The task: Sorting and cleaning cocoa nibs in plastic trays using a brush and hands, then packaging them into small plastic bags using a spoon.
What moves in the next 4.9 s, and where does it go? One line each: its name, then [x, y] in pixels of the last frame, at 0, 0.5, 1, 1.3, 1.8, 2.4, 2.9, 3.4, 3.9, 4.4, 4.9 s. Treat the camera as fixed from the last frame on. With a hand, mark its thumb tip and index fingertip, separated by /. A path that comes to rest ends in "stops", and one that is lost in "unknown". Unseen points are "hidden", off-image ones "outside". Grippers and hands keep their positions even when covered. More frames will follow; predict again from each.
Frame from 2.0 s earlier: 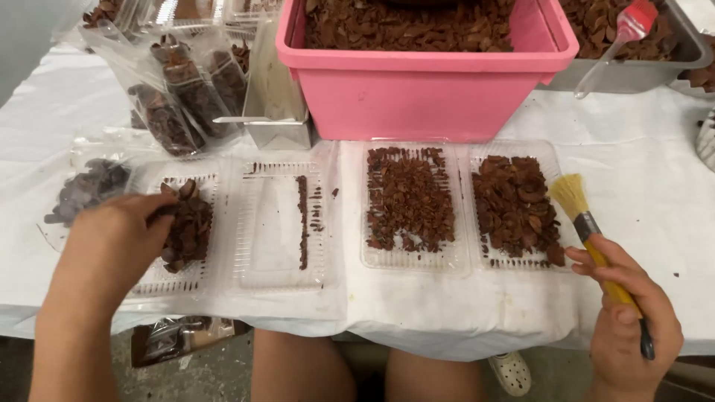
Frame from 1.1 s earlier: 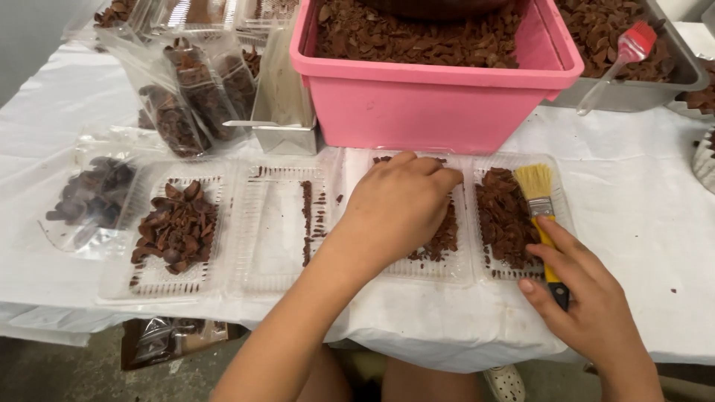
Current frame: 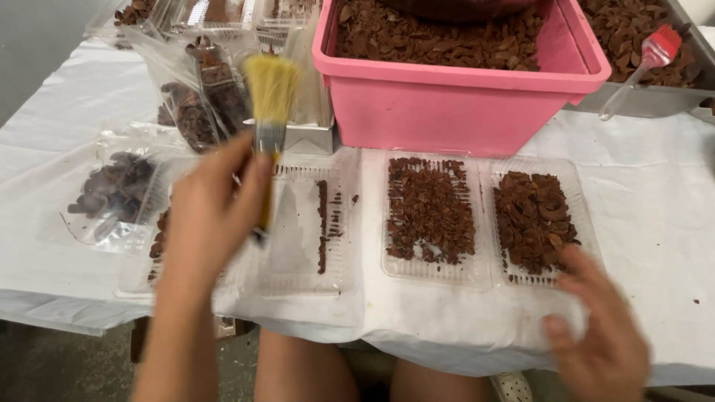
yellow-handled brush: [266, 143] [306, 120] [270, 103] stops
small clear zip bag: hidden hidden hidden hidden [265, 48] [461, 202] [496, 123] [504, 162] [502, 159] [484, 159] [470, 137]
left hand: [263, 160]/[274, 140] [276, 109]/[266, 116] [280, 63]/[292, 68] [261, 73]/[266, 77] [253, 42]/[250, 49] [357, 204]/[362, 193] [513, 183]/[476, 68] [521, 220]/[489, 115] [531, 211]/[490, 113] [496, 211]/[492, 116] [512, 214]/[507, 121]
right hand: [549, 321]/[562, 281] [642, 286]/[648, 276] [644, 283]/[637, 281] [640, 283]/[632, 282] [640, 286]/[626, 285] [604, 253]/[596, 196] [522, 117]/[515, 110] [528, 142]/[532, 123] [544, 144]/[532, 135] [517, 158]/[519, 137] [514, 149]/[514, 147]

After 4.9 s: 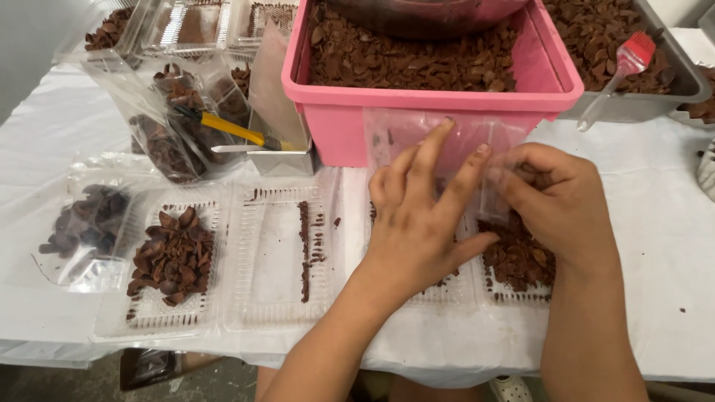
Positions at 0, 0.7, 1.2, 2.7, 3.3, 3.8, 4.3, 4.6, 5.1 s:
small clear zip bag: [449, 162] [442, 175] [450, 167] [43, 351] [108, 371] [118, 377] [124, 375] [100, 374] [161, 304]
left hand: [495, 238]/[482, 151] [430, 194]/[425, 158] [461, 199]/[473, 177] [25, 358]/[38, 299] [83, 361]/[111, 325] [91, 382]/[120, 338] [113, 382]/[129, 335] [142, 397]/[92, 345] [198, 324]/[133, 254]
right hand: [494, 172]/[494, 170] [484, 177]/[481, 180] [481, 163]/[494, 164] [439, 224]/[430, 203] [334, 297]/[339, 280] [166, 315]/[154, 259] [174, 296]/[175, 257] [190, 269]/[175, 264] [160, 237]/[162, 214]

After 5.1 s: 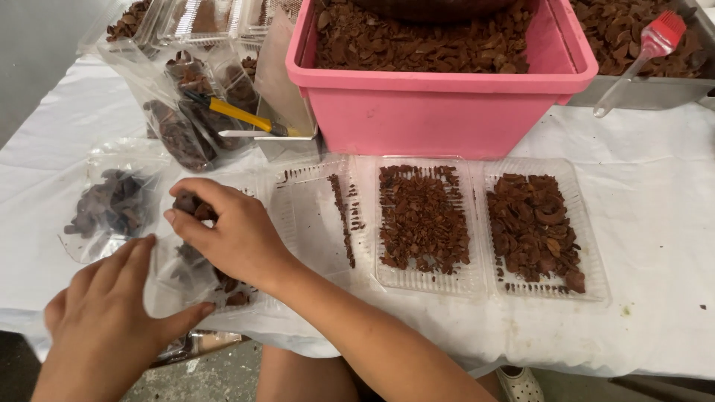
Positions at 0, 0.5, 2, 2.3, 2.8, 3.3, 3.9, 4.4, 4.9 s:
small clear zip bag: [173, 285] [175, 266] [200, 258] [198, 261] [62, 315] [99, 350] [127, 333] [105, 340] [129, 328]
white plastic spoon: [255, 134] [255, 134] [255, 134] [255, 134] [244, 114] [234, 93] [240, 214] [241, 234] [232, 231]
left hand: [208, 306]/[147, 237] [208, 278]/[152, 223] [232, 274]/[190, 207] [229, 280]/[192, 206] [49, 368]/[43, 246] [87, 368]/[96, 300] [115, 341]/[112, 286] [50, 355]/[91, 271] [148, 334]/[117, 280]
right hand: [170, 217]/[173, 196] [171, 201]/[173, 204] [224, 158]/[183, 136] [272, 129]/[204, 117] [236, 153]/[221, 114] [239, 101]/[231, 83] [290, 216]/[268, 222] [288, 217]/[251, 218] [280, 214]/[247, 212]

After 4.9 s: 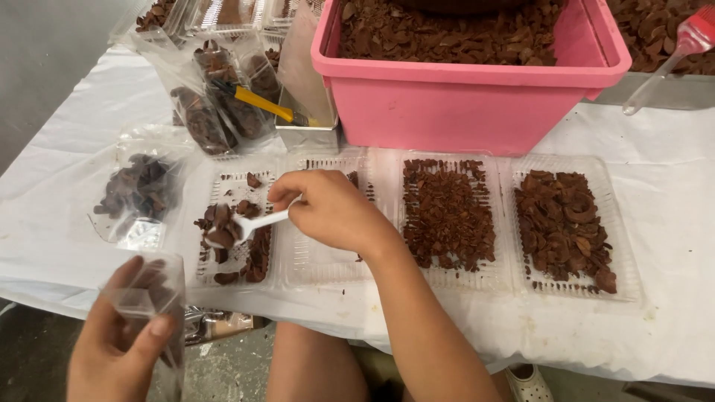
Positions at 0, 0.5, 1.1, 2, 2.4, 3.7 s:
small clear zip bag: [154, 313] [195, 257] [183, 260] [160, 302] [150, 308] [116, 332]
white plastic spoon: [259, 222] [240, 222] [241, 181] [239, 211] [265, 215] [302, 319]
left hand: [173, 320]/[142, 266] [234, 259]/[165, 207] [221, 259]/[158, 197] [148, 301]/[153, 253] [116, 302]/[143, 253] [107, 319]/[119, 289]
right hand: [303, 207]/[270, 205] [274, 217]/[244, 211] [286, 184]/[264, 184] [278, 218]/[257, 219] [304, 206]/[304, 224] [342, 298]/[341, 279]

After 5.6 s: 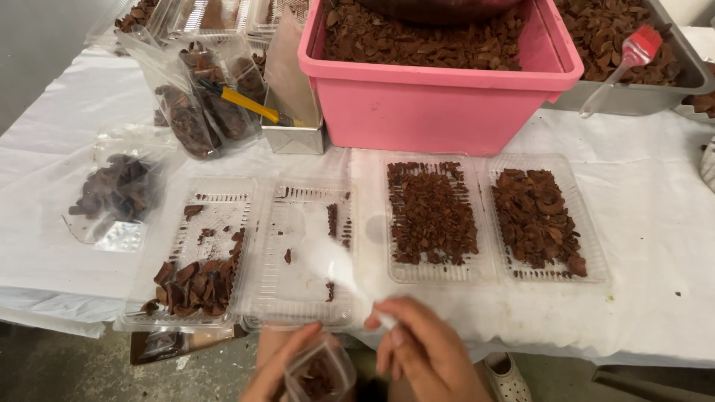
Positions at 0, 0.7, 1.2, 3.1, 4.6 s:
small clear zip bag: [321, 374] [398, 371] [694, 309] hidden [524, 237]
white plastic spoon: [349, 279] [396, 278] hidden hidden [543, 164]
clear clamshell tray with large cocoa pieces and one empty half: [252, 255] [252, 255] [252, 255] [252, 255] [203, 269]
clear clamshell tray with cocoa nibs in both halves: [486, 218] [486, 218] [486, 218] [486, 218] [435, 223]
left hand: outside/[318, 326] [381, 375]/[388, 333] [408, 299]/[397, 260] [143, 318]/[96, 298] [153, 326]/[104, 312]
right hand: [388, 339]/[368, 311] [403, 346]/[396, 341] outside/[685, 263] unknown

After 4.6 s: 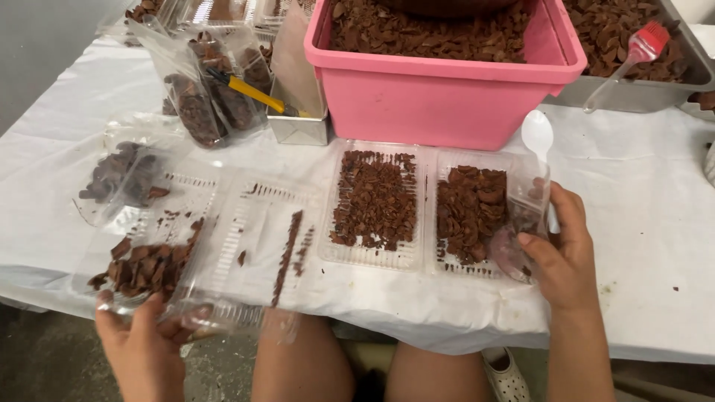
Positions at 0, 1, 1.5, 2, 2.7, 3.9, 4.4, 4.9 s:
small clear zip bag: [521, 229] [411, 221] [319, 211] [673, 264] [508, 267] [469, 190] [453, 196] [424, 268]
white plastic spoon: [541, 156] [420, 162] [333, 148] [405, 150] [550, 155] [580, 83] [556, 105] [505, 198]
clear clamshell tray with large cocoa pieces and one empty half: [203, 246] hidden hidden [390, 245] [477, 215] [481, 198] stops
clear clamshell tray with cocoa nibs in both halves: [428, 209] [337, 215] [263, 197] [258, 212] stops
right hand: [525, 236]/[546, 182] [410, 247]/[423, 187] [319, 229]/[334, 169] [673, 280]/[714, 221] [509, 289]/[541, 212] [483, 210]/[540, 144] [501, 230]/[541, 185] [546, 247]/[529, 209]

